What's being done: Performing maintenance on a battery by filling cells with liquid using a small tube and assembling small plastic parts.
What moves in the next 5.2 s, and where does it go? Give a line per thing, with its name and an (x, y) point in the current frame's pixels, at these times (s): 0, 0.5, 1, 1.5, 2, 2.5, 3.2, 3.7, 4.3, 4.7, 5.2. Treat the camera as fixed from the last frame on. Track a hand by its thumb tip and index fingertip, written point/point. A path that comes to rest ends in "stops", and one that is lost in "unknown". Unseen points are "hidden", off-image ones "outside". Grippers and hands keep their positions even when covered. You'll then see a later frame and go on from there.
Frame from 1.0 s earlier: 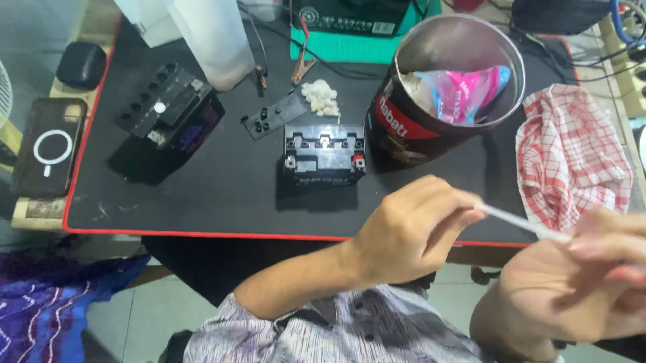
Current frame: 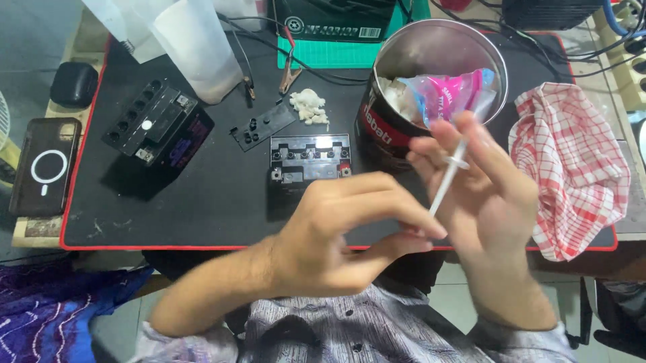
thin clear plastic syringe with white plunger: (454, 164) (533, 253) (552, 266) (545, 264) (463, 136) hidden hidden hidden hidden hidden hidden
left hand: (428, 235)/(429, 227) (449, 217)/(446, 208) (483, 240)/(480, 235) (476, 246)/(469, 236) (486, 197)/(480, 165) (515, 57)/(479, 110) (507, 5)/(480, 66) (492, 6)/(476, 50) (469, 42)/(466, 58) (454, 56)/(457, 62) (478, 7)/(475, 6)
right hand: (472, 134)/(459, 122) (544, 270)/(550, 274) (598, 292)/(599, 297) (605, 285)/(604, 275) (466, 103)/(447, 106) (441, 80)/(414, 71) (449, 83)/(479, 48) (421, 63)/(478, 26) (419, 82)/(476, 36) (420, 82)/(461, 44) (438, 66)/(435, 42)

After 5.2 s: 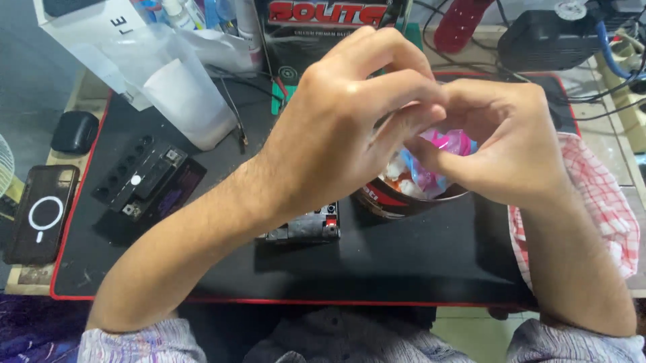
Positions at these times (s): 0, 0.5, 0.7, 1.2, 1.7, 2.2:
left hand: (441, 104)/(437, 106) (440, 47)/(456, 60) (445, 71)/(422, 97) (429, 68)/(432, 78) (443, 92)/(420, 111) (442, 86)/(411, 130)
right hand: (414, 140)/(409, 119) (406, 131)/(409, 140) (414, 129)/(408, 134) (399, 129)/(420, 146) (424, 126)/(409, 133) (443, 132)/(442, 159)

